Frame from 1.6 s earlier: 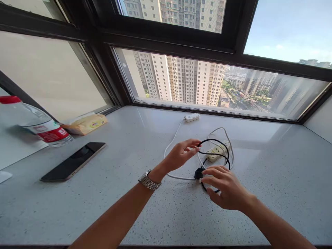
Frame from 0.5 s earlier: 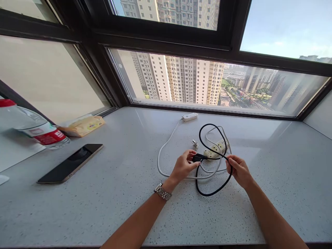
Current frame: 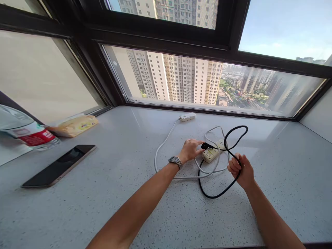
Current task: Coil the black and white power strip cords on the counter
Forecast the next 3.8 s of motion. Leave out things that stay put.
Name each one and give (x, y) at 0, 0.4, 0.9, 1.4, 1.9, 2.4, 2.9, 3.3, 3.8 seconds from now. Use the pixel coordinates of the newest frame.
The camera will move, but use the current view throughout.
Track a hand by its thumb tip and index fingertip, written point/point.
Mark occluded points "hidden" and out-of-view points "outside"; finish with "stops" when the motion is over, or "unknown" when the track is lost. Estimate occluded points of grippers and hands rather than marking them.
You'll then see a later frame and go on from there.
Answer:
left hand: (205, 149)/(205, 143) (196, 169)/(195, 165) (189, 121)/(188, 125) (189, 149)/(184, 154) (202, 189)/(193, 185) (178, 163)/(171, 165) (189, 179)/(179, 179) (186, 184)/(179, 182) (188, 175)/(181, 175)
right hand: (242, 155)/(238, 162) (249, 150)/(250, 163) (234, 158)/(237, 166) (233, 155)/(237, 162) (209, 151)/(215, 157) (221, 151)/(221, 157) (232, 132)/(231, 131) (217, 130)/(221, 134) (250, 107)/(245, 107)

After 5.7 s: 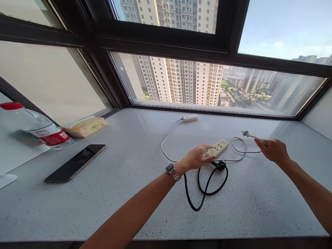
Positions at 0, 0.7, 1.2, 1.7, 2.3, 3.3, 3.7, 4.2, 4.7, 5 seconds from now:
cream power strip with black cord: (216, 150) (214, 122) (205, 122) (206, 140) (208, 158) stops
left hand: (216, 158)/(214, 148) (207, 132)/(206, 122) (201, 133)/(198, 123) (200, 148)/(201, 140) (200, 142)/(199, 145) (200, 147)/(202, 136) (233, 145)/(232, 138) (124, 81)/(141, 104) (208, 131)/(201, 142) (217, 128)/(213, 136)
right hand: (255, 139)/(267, 152) (246, 164)/(247, 158) (218, 169)/(216, 154) (233, 171)/(232, 169) (236, 140)/(240, 144) (272, 149)/(273, 154) (253, 138)/(253, 140) (228, 148)/(227, 150) (223, 109)/(231, 120) unknown

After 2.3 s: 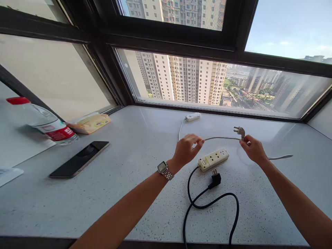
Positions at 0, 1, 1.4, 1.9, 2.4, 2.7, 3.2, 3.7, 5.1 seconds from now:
white power strip with white cord: (193, 117) (191, 117) (192, 116) (193, 115) (192, 115) (191, 116) (193, 117) (191, 116) (189, 130)
left hand: (204, 142)/(202, 145) (203, 147)/(205, 136) (237, 146)/(236, 139) (129, 77)/(146, 102) (213, 131)/(206, 142) (222, 129)/(217, 137) (149, 53)/(161, 67) unknown
right hand: (240, 141)/(244, 145) (277, 151)/(277, 156) (259, 139)/(258, 142) (232, 149)/(231, 151) (229, 109)/(237, 120) unknown

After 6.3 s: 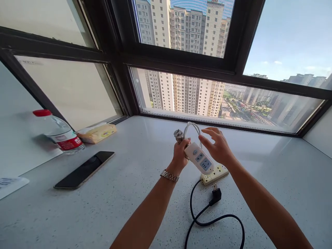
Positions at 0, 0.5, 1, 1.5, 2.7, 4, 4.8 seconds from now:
cream power strip with black cord: (215, 174) (215, 174) (215, 174) (215, 174) (216, 172) (221, 165) (220, 166)
white power strip with white cord: (199, 158) (170, 165) (177, 165) (175, 157) (138, 126) stops
left hand: (191, 137)/(186, 145) (162, 154)/(156, 157) (177, 177)/(179, 162) (175, 166)/(174, 154) (212, 245)/(216, 236) (209, 175)/(207, 168) (239, 204)/(224, 199)
right hand: (200, 136)/(199, 132) (236, 153)/(230, 157) (246, 165)/(243, 170) (242, 168)/(240, 174) (240, 166)/(239, 174) (245, 165)/(243, 161) (243, 165)/(237, 172)

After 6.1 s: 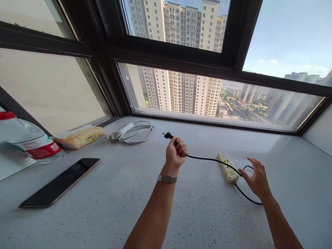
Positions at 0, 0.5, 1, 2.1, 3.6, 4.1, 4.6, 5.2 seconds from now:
cream power strip with black cord: (228, 167) (224, 164) (227, 166) (225, 161) (218, 157) (223, 162) (222, 164) (210, 188)
left hand: (176, 137)/(177, 143) (161, 133)/(169, 135) (135, 129)/(143, 139) (197, 132)/(195, 149) unknown
right hand: (240, 168)/(246, 158) (217, 169)/(219, 182) (229, 165)/(236, 172) (200, 173)/(216, 180) (217, 162)/(220, 173) (235, 143)/(230, 153) (228, 150)/(213, 148) (217, 151)/(227, 140)

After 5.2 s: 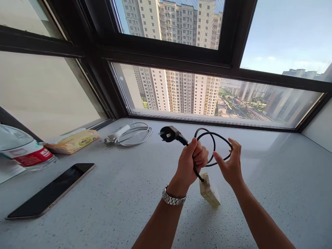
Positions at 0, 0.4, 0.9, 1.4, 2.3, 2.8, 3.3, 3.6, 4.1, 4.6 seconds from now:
cream power strip with black cord: (210, 191) (210, 195) (208, 196) (201, 180) (202, 190) (203, 192) (199, 193) (200, 199) (202, 194) (221, 161)
left hand: (199, 138)/(194, 156) (197, 140)/(196, 159) (206, 140)/(202, 155) (174, 133)/(176, 153) (191, 169)/(179, 188) (193, 185)/(183, 201) (197, 176)/(188, 186) (203, 181)/(195, 190) (208, 180)/(203, 182) (215, 167)/(216, 155)
right hand: (216, 152)/(226, 140) (225, 146)/(215, 144) (232, 143)/(234, 160) (214, 154)/(213, 148) (218, 175)/(207, 185) (217, 185)/(212, 175) (211, 186)/(203, 171) (205, 172)/(206, 171) (208, 168)/(207, 159) (240, 154)/(218, 153)

